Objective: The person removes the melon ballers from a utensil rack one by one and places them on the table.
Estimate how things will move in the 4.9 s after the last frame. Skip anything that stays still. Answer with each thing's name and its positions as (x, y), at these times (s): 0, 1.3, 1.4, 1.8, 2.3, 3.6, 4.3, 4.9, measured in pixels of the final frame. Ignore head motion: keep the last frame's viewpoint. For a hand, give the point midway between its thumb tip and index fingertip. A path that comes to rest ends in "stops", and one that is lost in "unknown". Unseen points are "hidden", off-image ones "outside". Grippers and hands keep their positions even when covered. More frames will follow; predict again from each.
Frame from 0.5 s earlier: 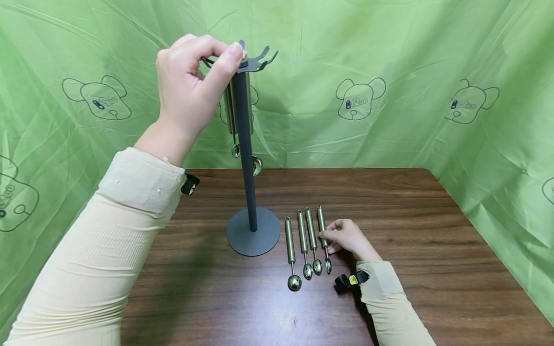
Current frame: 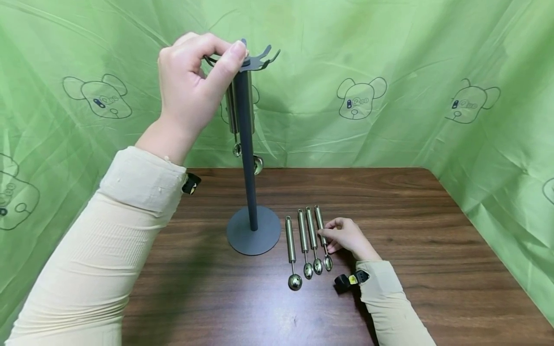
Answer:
steel melon baller with small scoop: (233, 114) (228, 121) (227, 121) stops
steel melon baller with large scoop: (253, 123) (235, 124) stops
left hand: (237, 54) (253, 57) (253, 57) (254, 57) (253, 56) (236, 53) (246, 56) (247, 54)
right hand: (320, 233) (323, 231) (323, 231) (325, 228) (327, 217) (314, 218) (310, 216) (302, 203)

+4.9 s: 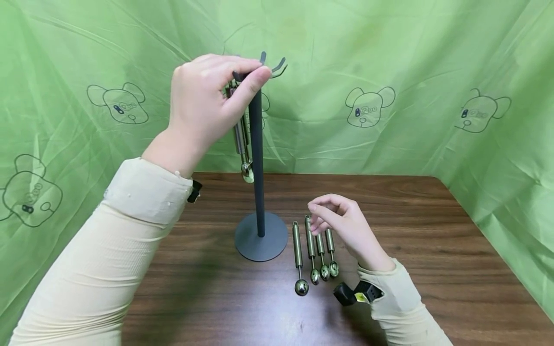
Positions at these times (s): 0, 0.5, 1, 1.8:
steel melon baller with large scoop: (246, 134) (243, 134) (243, 134) (233, 140)
left hand: (262, 69) (249, 66) (250, 62) (255, 69)
right hand: (310, 208) (303, 192) (300, 178) (280, 147)

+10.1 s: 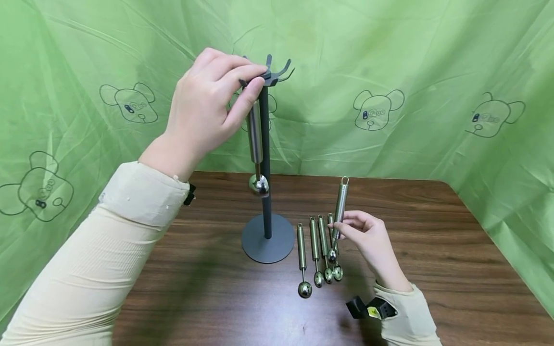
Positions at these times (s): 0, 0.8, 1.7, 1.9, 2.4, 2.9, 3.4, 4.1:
steel melon baller with small scoop: (338, 218) (351, 232) (351, 242) (350, 244) (349, 247) (348, 251) stops
right hand: (336, 223) (352, 232) (352, 240) (350, 242) (348, 247) (346, 251) (345, 253) (344, 247)

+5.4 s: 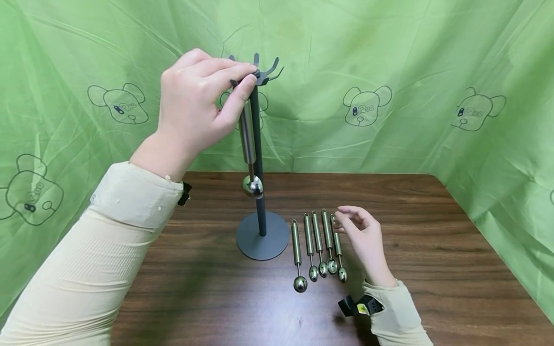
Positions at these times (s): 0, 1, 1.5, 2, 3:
right hand: (338, 213) (287, 204) (269, 173) (250, 151) unknown

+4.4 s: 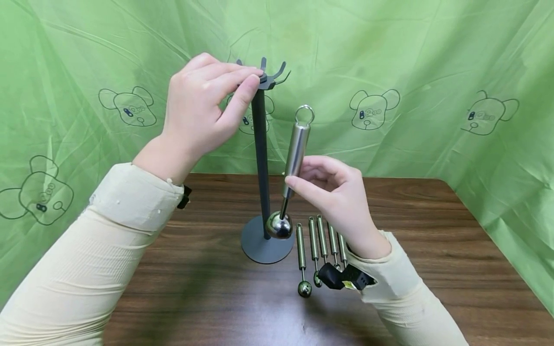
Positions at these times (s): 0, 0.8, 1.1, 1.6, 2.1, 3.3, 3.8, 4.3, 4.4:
steel melon baller with large scoop: (293, 173) (310, 198) (313, 203) (321, 211) (324, 215) (329, 215) (332, 213) (341, 213) (343, 213)
right hand: (290, 174) (308, 198) (312, 203) (321, 209) (323, 214) (328, 213) (332, 211) (342, 206) (344, 206)

